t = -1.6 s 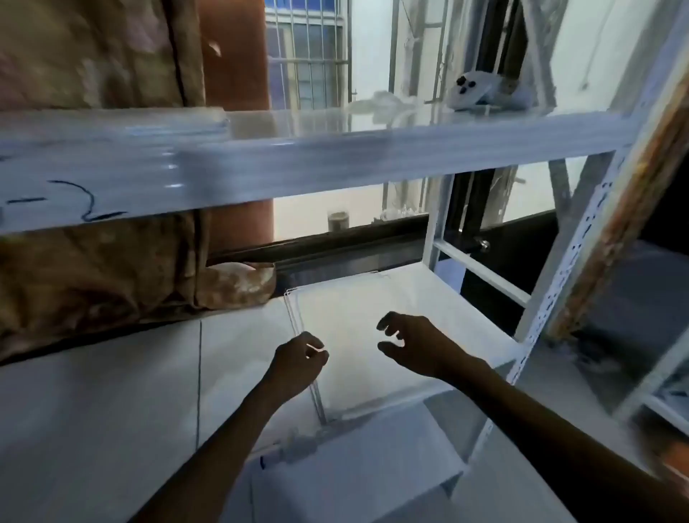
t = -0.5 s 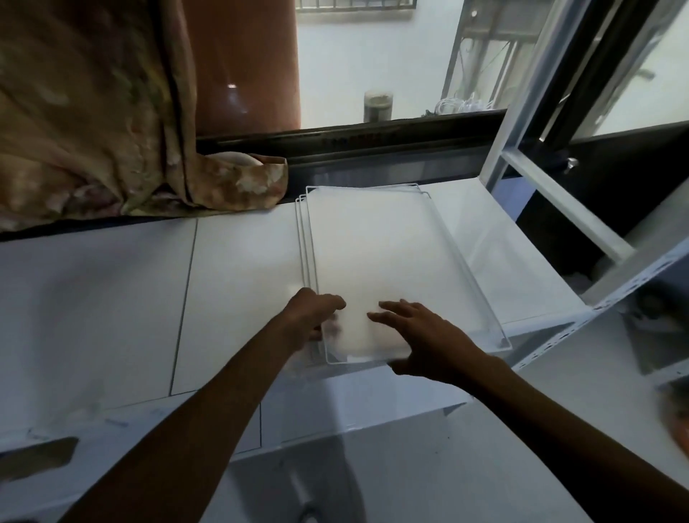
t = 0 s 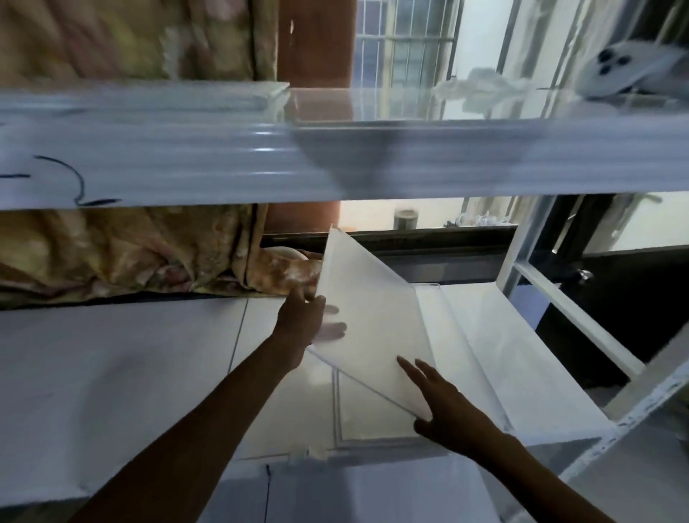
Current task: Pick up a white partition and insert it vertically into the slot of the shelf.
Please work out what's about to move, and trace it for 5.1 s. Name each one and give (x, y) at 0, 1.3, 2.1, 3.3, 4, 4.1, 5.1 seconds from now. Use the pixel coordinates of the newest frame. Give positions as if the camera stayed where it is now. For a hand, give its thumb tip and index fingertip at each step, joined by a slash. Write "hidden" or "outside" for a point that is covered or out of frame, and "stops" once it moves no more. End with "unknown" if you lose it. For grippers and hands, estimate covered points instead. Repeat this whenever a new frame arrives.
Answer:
white translucent partition panel: (371, 321) outside outside outside outside outside outside
left hand: (325, 297)/(325, 300) outside outside outside outside outside outside
right hand: (415, 423)/(401, 353) (42, 499)/(40, 395) outside outside outside outside outside

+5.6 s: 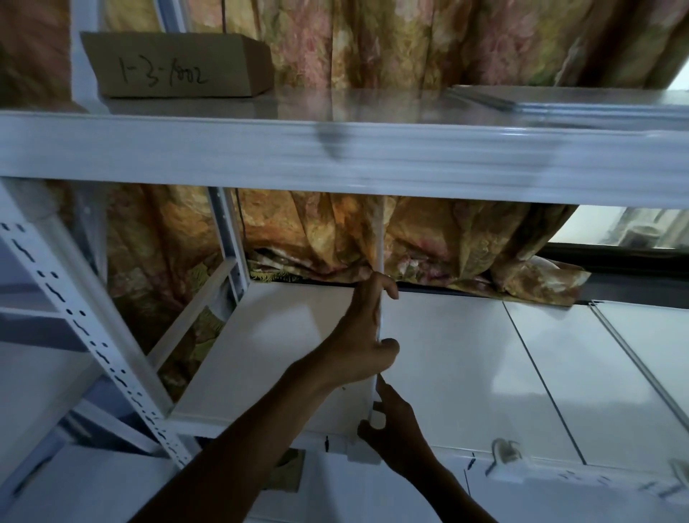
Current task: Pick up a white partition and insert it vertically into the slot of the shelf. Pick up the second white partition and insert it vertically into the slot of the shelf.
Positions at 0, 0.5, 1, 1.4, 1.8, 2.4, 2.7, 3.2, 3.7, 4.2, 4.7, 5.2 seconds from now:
white translucent partition panel: (379, 313) (375, 314) (375, 313) (354, 302) stops
white translucent partition panel: (653, 350) (653, 350) (653, 350) (653, 350) (653, 350) (653, 350) (653, 350) (653, 350) (653, 350) (653, 350) (653, 350) outside
left hand: (390, 341)/(397, 299) (394, 339)/(399, 295) (416, 335)/(390, 259) (380, 369)/(359, 316) (412, 439)/(409, 448) outside outside outside outside outside outside outside
right hand: (357, 422)/(369, 368) (355, 432)/(372, 373) (376, 427)/(394, 370) (408, 443)/(426, 388) (471, 494)/(491, 438) outside outside outside outside outside outside outside

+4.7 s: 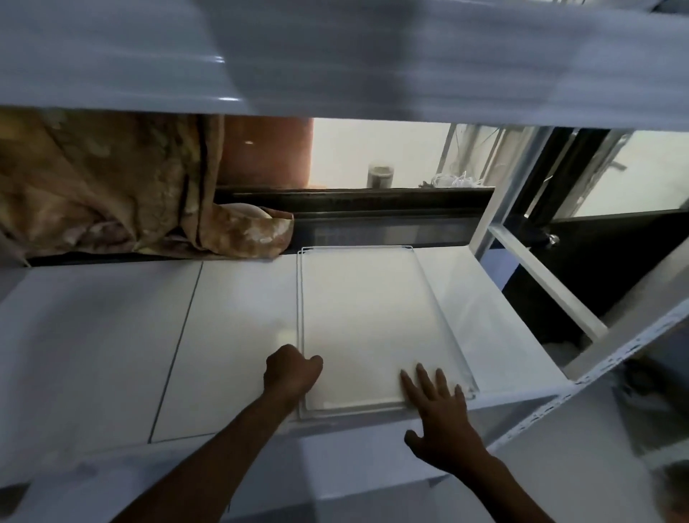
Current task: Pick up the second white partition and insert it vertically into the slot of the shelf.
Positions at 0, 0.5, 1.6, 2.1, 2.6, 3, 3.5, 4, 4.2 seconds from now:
white translucent partition panel: (375, 324) (374, 323) (338, 269) (272, 275) (81, 293) outside outside outside outside
left hand: (315, 360)/(304, 374) (319, 356)/(308, 375) (323, 310)/(299, 226) (251, 299)/(231, 199) outside outside outside outside outside
right hand: (403, 427)/(405, 365) (409, 420)/(403, 366) (359, 403)/(349, 317) (273, 405)/(280, 305) (73, 435)/(89, 326) outside/(11, 325) outside outside outside

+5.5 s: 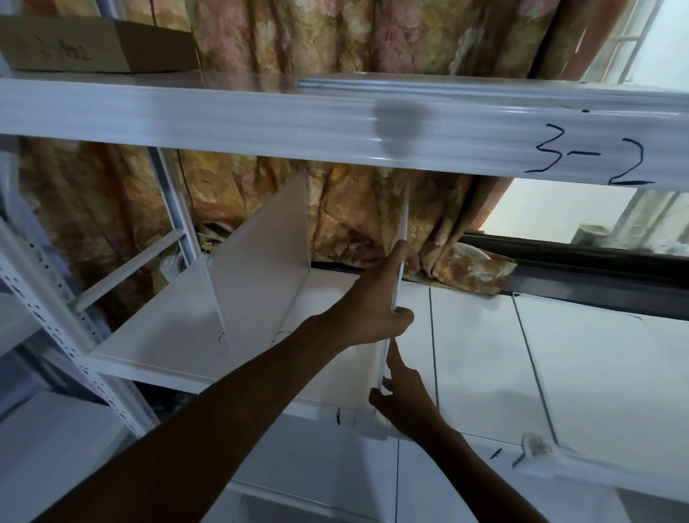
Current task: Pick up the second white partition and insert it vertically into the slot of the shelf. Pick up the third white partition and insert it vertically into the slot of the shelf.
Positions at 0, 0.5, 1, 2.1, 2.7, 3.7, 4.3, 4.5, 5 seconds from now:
left hand: (407, 308)/(412, 264) (401, 325)/(411, 285) (402, 327)/(406, 275) (422, 359)/(388, 268) (515, 463)/(465, 405) outside/(671, 398) (634, 413)/(600, 383) (616, 426)/(580, 391) (581, 407)/(546, 381)
right hand: (361, 391)/(382, 334) (362, 399)/(375, 347) (362, 398)/(373, 346) (414, 417)/(442, 372) outside/(583, 443) outside outside outside/(685, 420) outside/(682, 433)

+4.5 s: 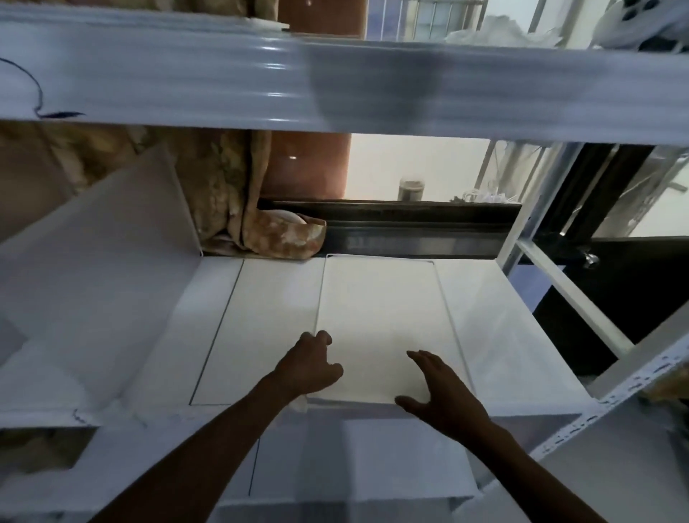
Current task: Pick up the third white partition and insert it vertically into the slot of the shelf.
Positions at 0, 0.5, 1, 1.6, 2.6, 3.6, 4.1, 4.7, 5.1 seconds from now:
white translucent partition panel: (385, 324) (385, 324) (385, 326) (385, 293) (293, 274) (283, 273) (283, 277) (278, 277) (297, 275)
left hand: (341, 367)/(329, 340) (330, 354)/(313, 335) (336, 344)/(318, 346) (351, 299)/(336, 259) (299, 268)/(287, 196) (287, 278)/(277, 212) (289, 287)/(280, 220) (283, 291)/(271, 224) (301, 295)/(295, 229)
right hand: (396, 398)/(409, 349) (412, 417)/(417, 359) (434, 411)/(418, 358) (396, 405)/(397, 339) (283, 367)/(292, 294) (264, 371)/(276, 301) (264, 378)/(277, 306) (263, 379)/(276, 309) (271, 379)/(280, 320)

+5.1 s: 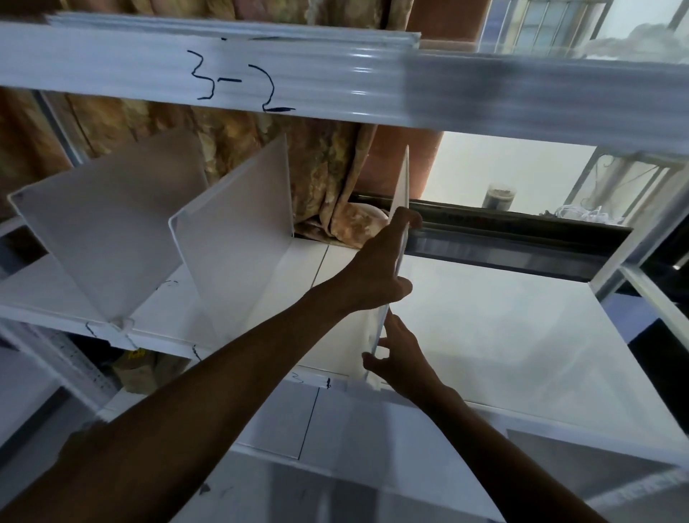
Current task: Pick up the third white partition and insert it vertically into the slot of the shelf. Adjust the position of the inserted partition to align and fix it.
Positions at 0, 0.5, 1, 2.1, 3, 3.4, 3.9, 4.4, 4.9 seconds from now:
white translucent partition panel: (394, 264) (408, 261) (384, 262) (384, 263) stops
left hand: (406, 281)/(409, 221) (429, 286)/(442, 225) (397, 291)/(403, 238) (388, 324)/(375, 254) (349, 379)/(339, 411) (347, 377)/(341, 407) (354, 380)/(356, 405) (353, 380)/(358, 390) (355, 380)/(360, 384)
right hand: (357, 353)/(370, 303) (361, 354)/(373, 311) (355, 360)/(368, 303) (375, 374)/(381, 327) (386, 392)/(388, 421) (380, 396)/(378, 417) (379, 386)/(374, 403) (376, 381)/(368, 392) (377, 380)/(367, 390)

